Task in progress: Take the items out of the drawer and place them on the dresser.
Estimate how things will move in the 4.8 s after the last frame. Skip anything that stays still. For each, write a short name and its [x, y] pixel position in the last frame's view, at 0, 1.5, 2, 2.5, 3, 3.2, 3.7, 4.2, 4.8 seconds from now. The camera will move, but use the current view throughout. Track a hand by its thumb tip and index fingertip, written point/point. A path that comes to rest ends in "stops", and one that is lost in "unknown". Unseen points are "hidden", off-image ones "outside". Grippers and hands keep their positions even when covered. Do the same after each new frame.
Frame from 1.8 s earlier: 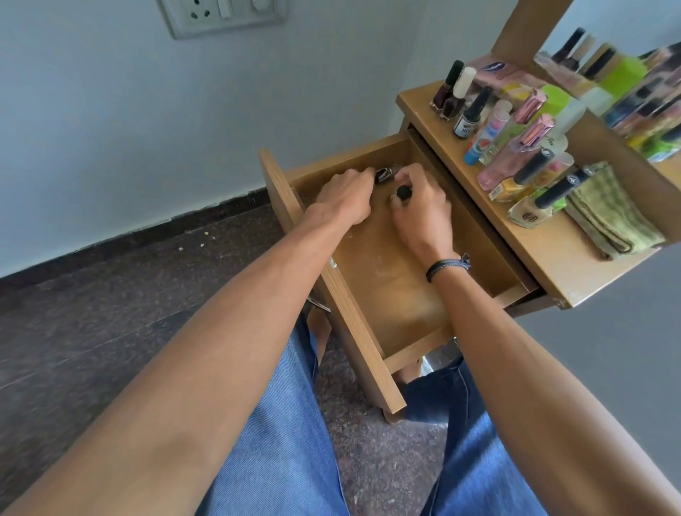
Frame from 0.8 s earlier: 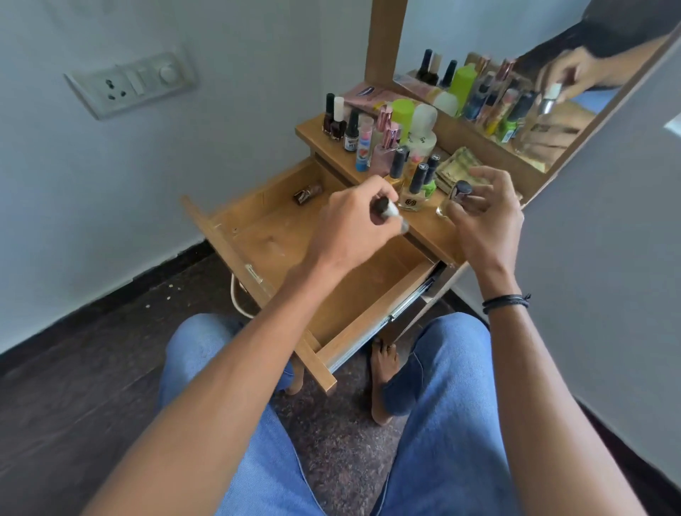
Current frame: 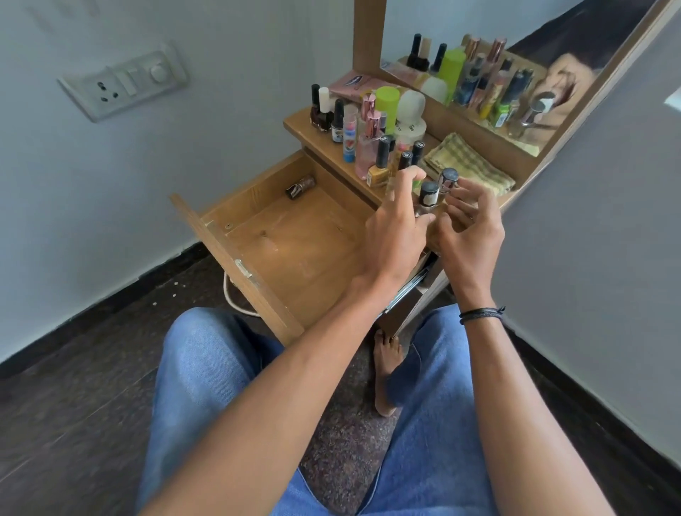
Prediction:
copper-pink nail polish bottle with dark cap: [300, 187] [300, 187] [304, 201] [300, 209] [340, 256] [367, 247] [449, 213] [444, 203] [446, 204]
left hand: [431, 216]/[417, 178] [285, 211]/[291, 184] [294, 213]/[284, 204] [311, 215]/[299, 216] [348, 265]/[340, 254] [348, 251]/[337, 258] [346, 260]/[336, 274] [346, 265]/[338, 276] [345, 270]/[340, 278]
right hand: [446, 214]/[457, 182] [333, 265]/[326, 261] [334, 267]/[329, 263] [350, 254]/[343, 239] [331, 272]/[338, 256] [354, 257]/[364, 242] [434, 221]/[454, 212] [433, 222]/[456, 197] [459, 195]/[466, 174]

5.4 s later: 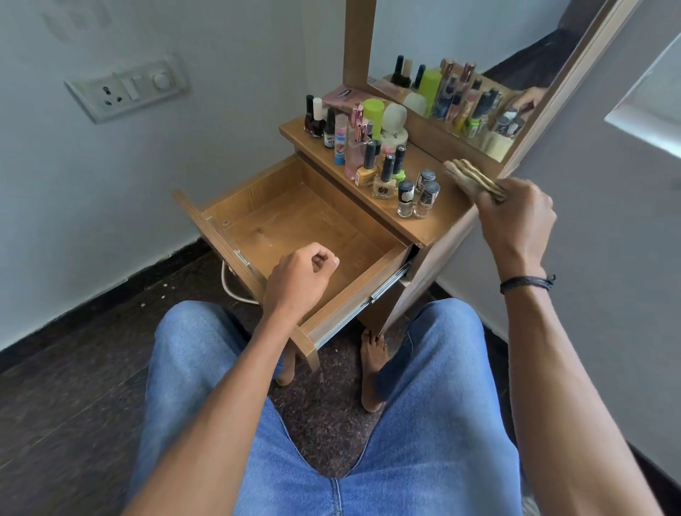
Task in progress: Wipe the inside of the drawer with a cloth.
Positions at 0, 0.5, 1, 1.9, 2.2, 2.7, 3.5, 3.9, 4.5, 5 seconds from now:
green checked cloth: [475, 182] [401, 253] [304, 217] [260, 232] [280, 203] [259, 217] [247, 225] [299, 192] [256, 218] [261, 241]
left hand: [334, 256]/[332, 261] [265, 253]/[279, 221] [229, 247]/[218, 209] [214, 229]/[189, 213] stops
right hand: [486, 192]/[492, 204] [410, 256]/[414, 254] [311, 219]/[320, 217] [266, 241]/[258, 231] [280, 214]/[278, 195] [257, 226]/[253, 216] [247, 234]/[238, 224] [306, 199]/[298, 190] [258, 228]/[248, 215] [259, 254]/[251, 250]

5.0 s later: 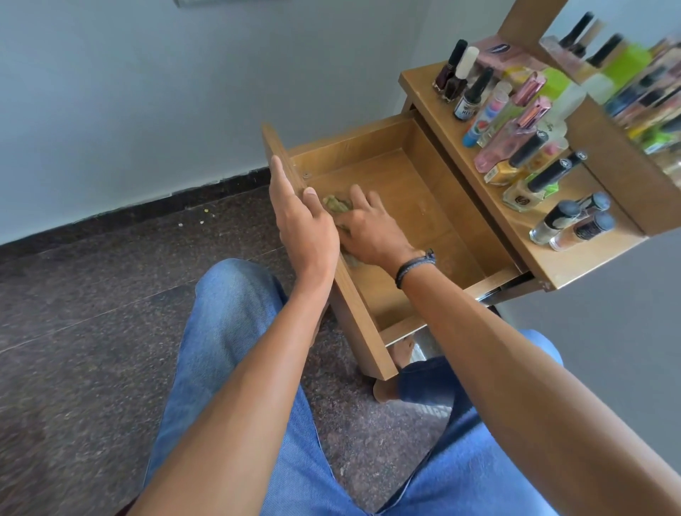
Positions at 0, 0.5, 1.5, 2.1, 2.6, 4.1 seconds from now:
green checked cloth: [338, 211] [379, 217] [418, 205] [370, 236] [388, 246] [412, 247]
right hand: [334, 226]/[323, 218] [388, 223]/[374, 204] [434, 220]/[411, 195] [391, 253]/[376, 242] [406, 264]/[390, 256] [412, 227]/[442, 242]

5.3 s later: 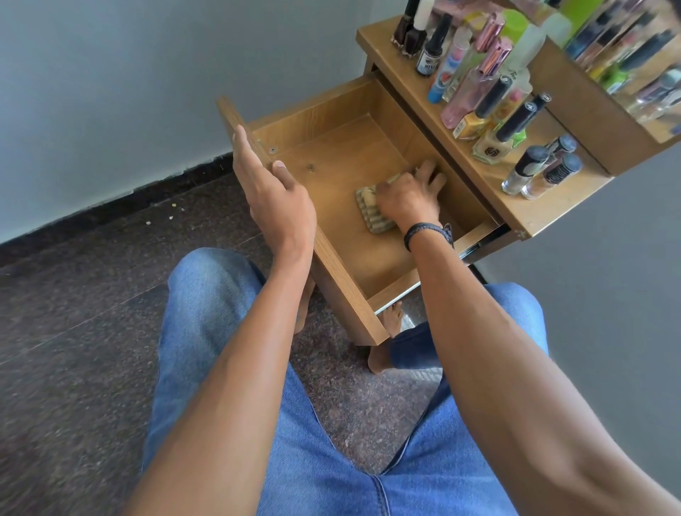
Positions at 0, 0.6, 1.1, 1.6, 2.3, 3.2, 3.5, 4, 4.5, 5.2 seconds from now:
green checked cloth: [379, 205] [388, 229] [361, 169] [393, 183] [388, 221] [317, 175] [347, 222] [386, 229] [389, 223] [347, 246]
right hand: [388, 187]/[405, 190] [398, 203]/[413, 205] [356, 163]/[359, 146] [394, 206]/[390, 178] [394, 225]/[369, 184] [318, 203]/[301, 173] [367, 230]/[328, 202] [406, 241]/[388, 227] [409, 243]/[373, 216] [366, 266]/[337, 235]

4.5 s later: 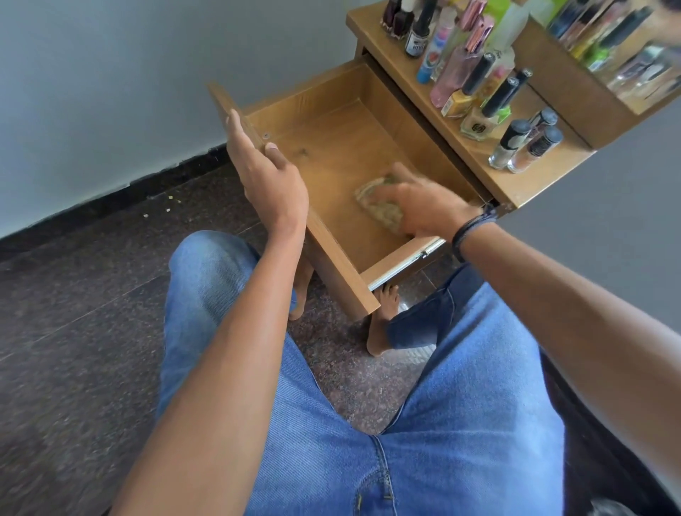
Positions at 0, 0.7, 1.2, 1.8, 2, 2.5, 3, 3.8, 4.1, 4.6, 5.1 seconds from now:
green checked cloth: [382, 202] [342, 225] [326, 207] [285, 147] [314, 189] [338, 228] [405, 189] [357, 107] [354, 109] [290, 135] [356, 111]
right hand: [402, 222]/[367, 197] [361, 244]/[332, 216] [330, 219]/[304, 198] [280, 176]/[271, 164] [322, 198]/[293, 195] [362, 247]/[328, 232] [401, 204]/[404, 194] [362, 122]/[361, 113] [360, 130]/[355, 115] [286, 160]/[278, 142] [351, 131]/[346, 111]

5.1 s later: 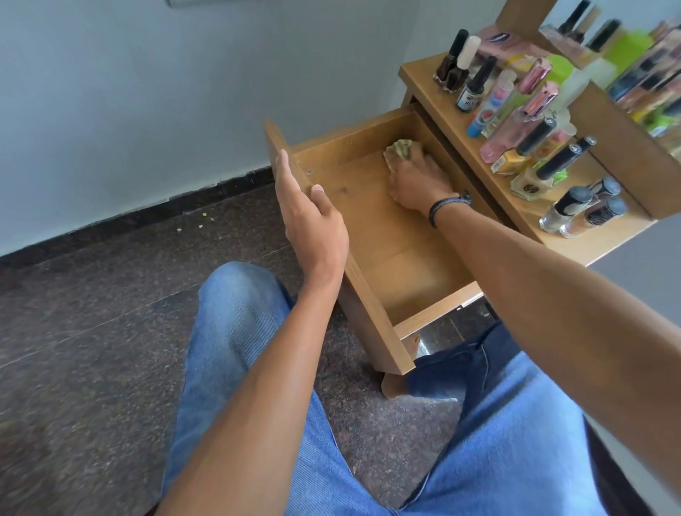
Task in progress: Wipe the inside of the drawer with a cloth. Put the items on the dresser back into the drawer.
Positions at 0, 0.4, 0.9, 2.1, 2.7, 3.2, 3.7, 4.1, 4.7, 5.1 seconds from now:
green checked cloth: [399, 155] [444, 214] [415, 244] [489, 262] [618, 285] [665, 175] [609, 171] [623, 185] stops
left hand: [313, 192]/[280, 155] [311, 198]/[279, 159] [304, 197]/[271, 159] [435, 257]/[423, 218] [438, 293]/[434, 276] [447, 289]/[427, 267] [447, 289]/[424, 261] [447, 290]/[428, 261] [564, 224]/[544, 198] [567, 221]/[556, 194]
right hand: [393, 174]/[389, 154] [456, 232]/[430, 215] [420, 256]/[411, 254] [510, 296]/[502, 244] [642, 314]/[641, 270] [666, 210]/outside [632, 206]/[624, 177] [620, 246]/[641, 218] [576, 229]/[636, 184] [584, 226]/[621, 182]

